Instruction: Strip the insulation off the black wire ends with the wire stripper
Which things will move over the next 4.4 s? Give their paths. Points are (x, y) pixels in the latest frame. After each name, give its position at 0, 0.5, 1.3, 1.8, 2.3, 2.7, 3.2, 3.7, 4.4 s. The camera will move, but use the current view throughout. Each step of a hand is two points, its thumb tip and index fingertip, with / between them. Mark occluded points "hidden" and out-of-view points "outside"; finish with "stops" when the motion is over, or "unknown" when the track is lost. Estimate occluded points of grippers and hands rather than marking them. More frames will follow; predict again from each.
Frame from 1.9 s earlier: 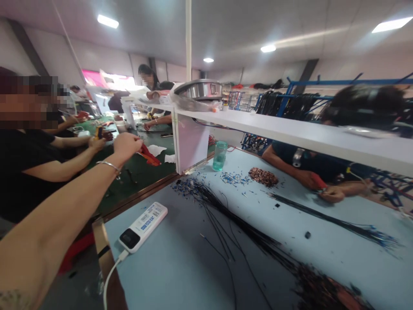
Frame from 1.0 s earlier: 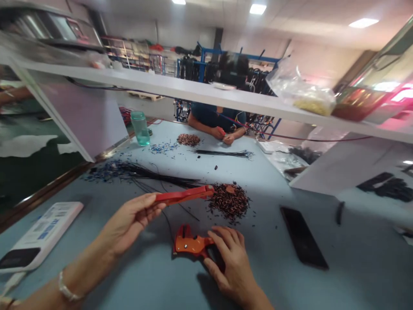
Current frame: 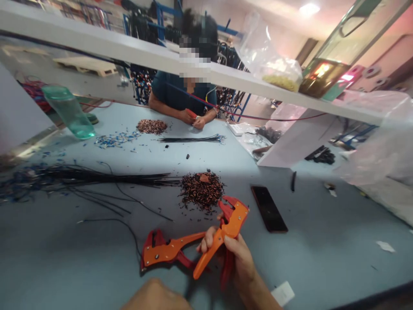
orange and red wire stripper: (227, 230) (213, 232) (227, 231) (214, 238) (200, 246) (188, 232) (208, 233) (207, 231) (225, 216)
orange and red wire stripper: (168, 251) (168, 251) (158, 244) (134, 257) (17, 288) (29, 272) stops
thin black wire: (123, 222) (123, 222) (123, 222) (123, 222) (123, 222) (123, 222) (123, 222) (142, 232) (181, 212)
left hand: outside (198, 277)/(198, 288) (190, 255)/(192, 245) (150, 257)/(163, 241) (27, 295)/(81, 266) (108, 228)/(128, 221) (89, 221)/(103, 215) (108, 220)/(114, 224) (142, 224)/(150, 225)
right hand: (227, 236)/(218, 218) (209, 246)/(205, 221) (220, 245)/(213, 229) unknown

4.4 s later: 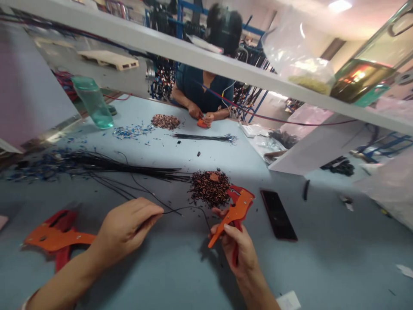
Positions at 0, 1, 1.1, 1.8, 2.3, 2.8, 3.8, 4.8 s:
orange and red wire stripper: (235, 215) (217, 224) (219, 223) (211, 229) (212, 234) (210, 238) (211, 235) (209, 232)
thin black wire: (190, 207) (162, 226) (170, 219) (169, 195) (169, 194) (171, 195) (175, 197) (178, 198)
left hand: (156, 214)/(162, 215) (198, 243)/(208, 238) (201, 240)/(203, 245) (182, 210)/(186, 213) (181, 213)/(186, 216) (184, 215)/(186, 223) (184, 215)/(187, 223) (185, 213)/(190, 219)
right hand: (223, 224)/(223, 214) (201, 243)/(206, 233) (204, 241)/(207, 230) (202, 255)/(198, 241) (201, 262)/(197, 247) (200, 262)/(195, 252) (200, 257)/(198, 256) (197, 252)/(198, 254)

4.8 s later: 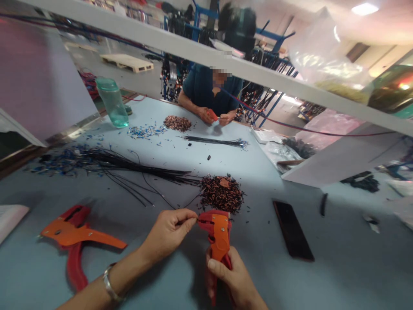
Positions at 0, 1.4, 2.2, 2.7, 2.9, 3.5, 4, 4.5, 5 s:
thin black wire: (189, 202) (191, 205) (187, 204) (185, 200) (185, 201) (186, 203) (180, 197) (179, 196) (185, 200)
left hand: (196, 219)/(201, 226) (195, 218)/(200, 221) (195, 217)/(201, 218) (195, 216)/(196, 222) (196, 217)/(199, 223) (196, 218)/(199, 225) (191, 211)/(196, 215) (192, 211)/(198, 214) (195, 215)/(200, 220)

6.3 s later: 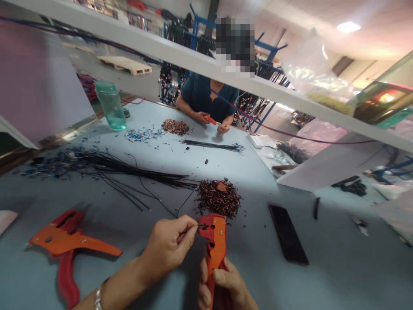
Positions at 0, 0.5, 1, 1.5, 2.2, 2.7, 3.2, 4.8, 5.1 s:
orange and red wire stripper: (216, 247) (217, 250) (221, 252) (219, 251) (222, 242) (219, 243) (220, 240) (223, 243) (227, 242)
thin black wire: (181, 208) (177, 212) (175, 209) (181, 208) (186, 206) (182, 206) (184, 206) (181, 213) (189, 229)
left hand: (194, 227)/(196, 235) (197, 236)/(202, 241) (194, 233)/(199, 238) (194, 226)/(195, 233) (197, 223)/(199, 228) (193, 222)/(197, 226) (194, 222)/(197, 226) (197, 237)/(201, 242) (212, 262)/(213, 265)
right hand: (214, 273)/(203, 276) (221, 277)/(210, 289) (211, 282)/(204, 278) (203, 272)/(203, 282) (207, 262)/(210, 269) (205, 262)/(207, 267) (206, 262)/(208, 265) (210, 262)/(206, 254) unknown

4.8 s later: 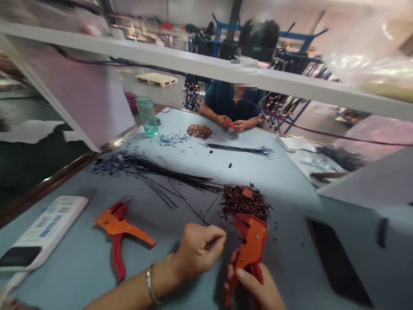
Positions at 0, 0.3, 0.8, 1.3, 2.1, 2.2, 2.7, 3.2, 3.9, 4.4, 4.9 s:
orange and red wire stripper: (250, 250) (254, 249) (262, 248) (270, 246) (262, 241) (256, 244) (246, 252) (243, 248) (240, 250) (231, 249) (230, 259)
thin black wire: (206, 213) (214, 230) (215, 226) (216, 223) (213, 216) (211, 211) (217, 220) (219, 222) (220, 226) (226, 225) (232, 224)
left hand: (223, 238)/(227, 245) (238, 267)/(240, 270) (236, 264)/(236, 262) (227, 255)/(231, 259) (227, 236)/(229, 243) (223, 229)/(225, 236) (229, 240)/(230, 251) (227, 239)/(228, 252) (227, 245)/(227, 256) (237, 248)/(232, 250) (235, 246)/(229, 242)

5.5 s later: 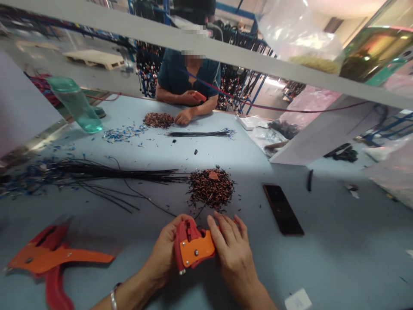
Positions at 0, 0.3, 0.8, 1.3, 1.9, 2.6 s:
orange and red wire stripper: (198, 248) (198, 248) (198, 253) (204, 253) (207, 242) (225, 231)
thin black wire: (199, 214) (200, 214) (200, 215) (209, 224) (211, 221) (202, 226)
left hand: (201, 231)/(195, 230) (201, 231)/(196, 236) (201, 242)/(194, 240) (207, 243)/(199, 247) (210, 243)/(212, 243) (195, 237)/(202, 238)
right hand: (219, 236)/(209, 219) (217, 237)/(208, 219) (217, 238)/(208, 221) (216, 234)/(215, 241) (222, 230)/(219, 240) (203, 248)/(212, 246)

